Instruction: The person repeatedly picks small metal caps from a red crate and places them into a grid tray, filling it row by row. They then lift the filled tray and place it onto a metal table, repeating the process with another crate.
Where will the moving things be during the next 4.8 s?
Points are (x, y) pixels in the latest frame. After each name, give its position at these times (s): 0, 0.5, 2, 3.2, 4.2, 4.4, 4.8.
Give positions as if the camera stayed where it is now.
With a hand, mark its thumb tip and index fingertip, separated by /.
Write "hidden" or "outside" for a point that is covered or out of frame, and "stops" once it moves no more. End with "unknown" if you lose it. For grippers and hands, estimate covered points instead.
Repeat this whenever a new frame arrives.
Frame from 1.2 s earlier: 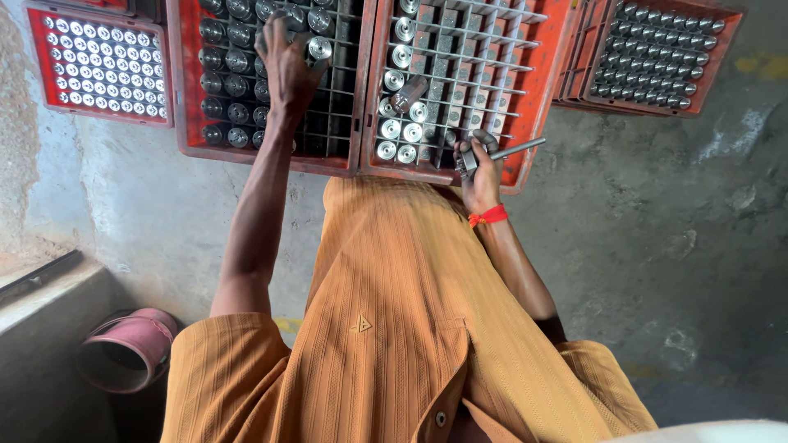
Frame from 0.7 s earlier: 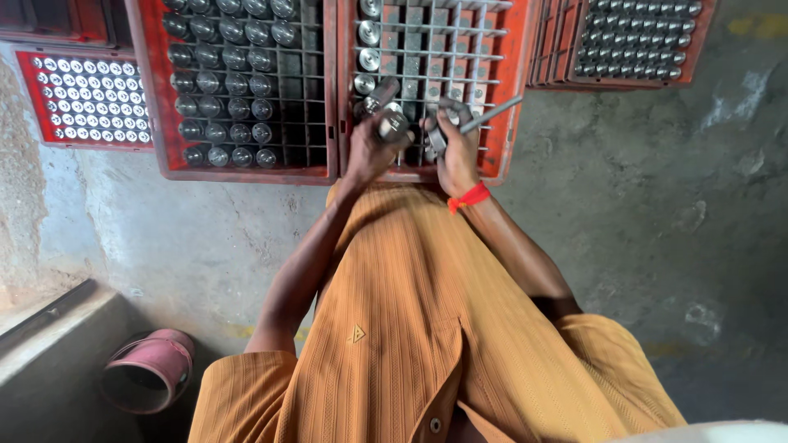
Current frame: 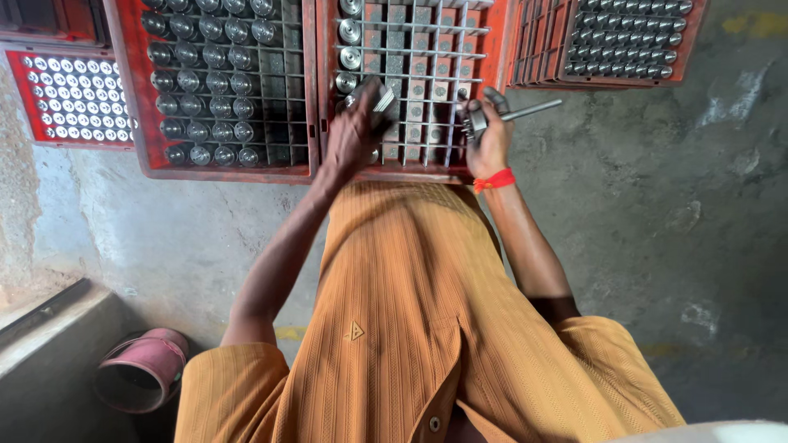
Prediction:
metal gauge tool with rod handle: (490, 119) (478, 148) (437, 142) (475, 102) (426, 94) (434, 87) (433, 69)
shiny metal cylindrical cap: (383, 100) (376, 60) (376, 60) (376, 60) (376, 60) (376, 60) (384, 58)
shiny metal cylindrical cap: (264, 32) (264, 32) (328, 90) (373, 36) stops
left hand: (391, 117)/(380, 80) (364, 110)/(365, 82) (349, 86)/(349, 98) (376, 45)/(387, 9) (285, 16)/outside outside outside
right hand: (481, 101)/(483, 90) (469, 130)/(471, 122) (425, 126)/(425, 116) (462, 82)/(463, 70) (418, 67)/(426, 58) (425, 55)/(422, 63) (417, 39)/(415, 45)

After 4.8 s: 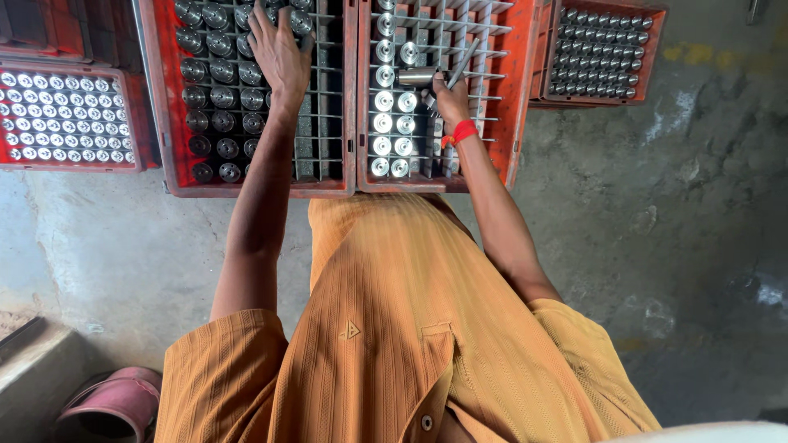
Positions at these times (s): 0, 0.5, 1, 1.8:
metal gauge tool with rod handle: (446, 87) (448, 114) (454, 147) (458, 133)
shiny metal cylindrical cap: (300, 22) (297, 24) (353, 96) (434, 145)
left hand: (317, 17)/outside (317, 24)/outside (380, 107)/(369, 92) (429, 159)/(423, 142)
right hand: (432, 59)/(428, 65) (437, 93)/(432, 84) (445, 133)/(445, 122) (446, 113)/(450, 106)

